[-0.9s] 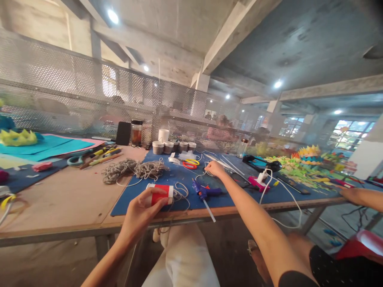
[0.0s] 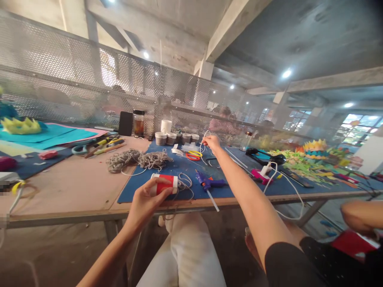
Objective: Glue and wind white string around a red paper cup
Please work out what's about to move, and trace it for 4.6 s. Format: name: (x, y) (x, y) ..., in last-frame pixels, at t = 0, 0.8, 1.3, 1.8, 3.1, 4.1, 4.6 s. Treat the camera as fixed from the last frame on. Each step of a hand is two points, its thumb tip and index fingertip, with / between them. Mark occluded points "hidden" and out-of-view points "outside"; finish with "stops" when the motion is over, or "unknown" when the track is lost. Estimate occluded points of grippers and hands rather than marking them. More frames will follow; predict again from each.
blue hot glue gun: (206, 183) (205, 181) (214, 168) (209, 183) (204, 193) (206, 196) (206, 199)
left hand: (174, 188)/(170, 185) (173, 184)/(164, 183) (180, 183)/(171, 176) (179, 182)/(169, 174) (178, 185)/(168, 179) stops

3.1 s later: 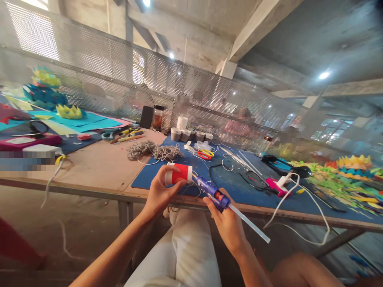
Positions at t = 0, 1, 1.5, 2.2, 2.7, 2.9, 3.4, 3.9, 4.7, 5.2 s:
blue hot glue gun: (211, 192) (213, 196) (213, 199) (214, 193) (214, 190) (214, 190) (213, 186) (218, 191) (215, 192) (223, 184)
right hand: (208, 200)/(210, 203) (208, 203)/(211, 206) (208, 204)/(211, 208) (210, 199)/(213, 202) (210, 197)/(212, 198) (210, 196)/(212, 197) (210, 193)/(212, 194) (214, 197)/(216, 200) (211, 198)/(213, 198) (224, 194)/(225, 184)

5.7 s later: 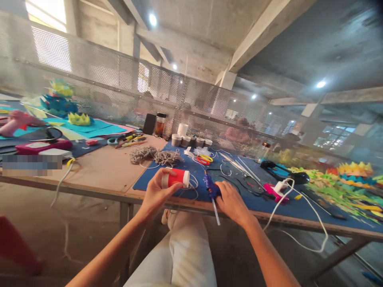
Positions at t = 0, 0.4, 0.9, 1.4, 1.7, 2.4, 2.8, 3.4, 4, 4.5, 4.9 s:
red paper cup: (177, 178) (177, 180) (175, 183) (172, 188) (170, 189) (170, 194) (170, 194) (171, 196) (172, 197) stops
blue hot glue gun: (212, 187) (212, 189) (226, 192) stops
long white string: (194, 184) (194, 185) (184, 204) (193, 188) (184, 206) (189, 201) (185, 206) (190, 206) stops
left hand: (182, 183)/(173, 176) (182, 187)/(172, 178) (184, 193)/(170, 182) (181, 194)/(168, 186) (180, 197)/(168, 188) (176, 200)/(167, 190) (174, 197)/(169, 188) (178, 204)/(171, 192) (179, 206)/(171, 194) (180, 206)/(173, 196) (182, 209)/(173, 196)
right hand: (221, 195)/(214, 185) (223, 194)/(215, 183) (180, 214)/(188, 200) (218, 199)/(215, 196) (180, 224)/(188, 199) (198, 202)/(194, 207) (194, 210)/(191, 217) (195, 204)/(195, 211) stops

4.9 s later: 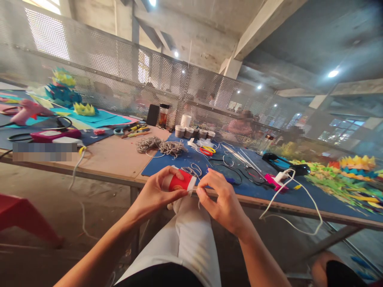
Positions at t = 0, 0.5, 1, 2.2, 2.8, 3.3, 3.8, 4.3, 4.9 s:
left hand: (189, 192)/(180, 181) (189, 189)/(181, 182) (191, 195)/(183, 182) (191, 199)/(182, 186) (191, 200)/(181, 188) (189, 202)/(180, 189) (188, 204)/(178, 190) (187, 203)/(177, 189) (186, 201)/(175, 188)
right hand: (201, 190)/(201, 196) (202, 190)/(202, 196) (203, 192)/(203, 196) (204, 189)/(203, 194) (202, 187)/(201, 190) (203, 185)/(202, 188) (203, 185)/(202, 188) (202, 184)/(201, 188) (201, 182)/(200, 187)

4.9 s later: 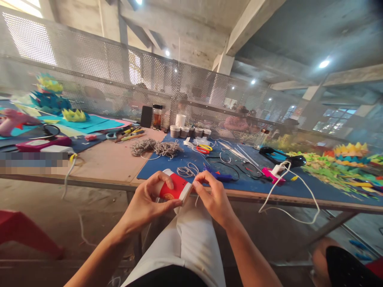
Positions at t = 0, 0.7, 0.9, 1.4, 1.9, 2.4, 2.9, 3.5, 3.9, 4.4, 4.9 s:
red paper cup: (176, 187) (174, 182) (173, 183) (175, 186) (172, 192) (167, 180) (166, 174) (167, 176) stops
blue hot glue gun: (218, 175) (218, 175) (218, 175) (218, 175) (218, 175) (218, 175) (213, 176) (213, 175) (224, 164) (220, 171) (212, 189)
long white string: (194, 186) (191, 179) (191, 179) (191, 180) (189, 184) (188, 183) (190, 175) (191, 176) (190, 176) (188, 176) (187, 171)
left hand: (182, 202)/(170, 189) (180, 196)/(168, 184) (175, 188)/(169, 176) (167, 179)/(163, 171) (171, 190)/(172, 192) (167, 184)/(167, 184) (165, 174)/(166, 179) (168, 176)/(170, 180) (167, 178)/(168, 179) (165, 180)/(165, 182) (166, 179)/(166, 183)
right hand: (196, 182)/(195, 186) (191, 182)/(191, 179) (192, 181)/(191, 179) (197, 181)/(192, 180) (192, 185)/(187, 183) (191, 194)/(186, 182) (228, 180)/(222, 171) (225, 180)/(219, 174) (225, 176)/(223, 170) (217, 183)/(212, 178) (205, 198)/(203, 197)

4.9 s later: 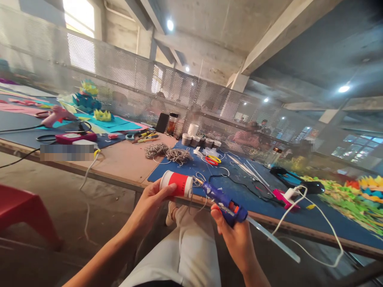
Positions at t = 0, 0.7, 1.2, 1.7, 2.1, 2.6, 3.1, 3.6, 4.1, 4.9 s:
blue hot glue gun: (224, 203) (213, 212) (212, 212) (212, 211) (212, 210) (213, 209) (213, 208) (213, 206) (214, 206) (238, 189)
left hand: (179, 185)/(177, 189) (177, 185)/(175, 189) (178, 184)/(175, 192) (177, 186)/(173, 193) (176, 187)/(175, 191) (175, 188)/(173, 194) (175, 189)/(174, 192) (175, 192)/(175, 192) (175, 196)/(176, 190) (175, 184)/(176, 187)
right hand: (214, 212)/(212, 211) (206, 221)/(205, 216) (205, 220)/(205, 215) (205, 219)/(206, 213) (205, 218)/(205, 212) (206, 217)/(205, 210) (206, 215)/(205, 206) (207, 215)/(206, 209) (208, 212)/(207, 210) (237, 202)/(236, 192)

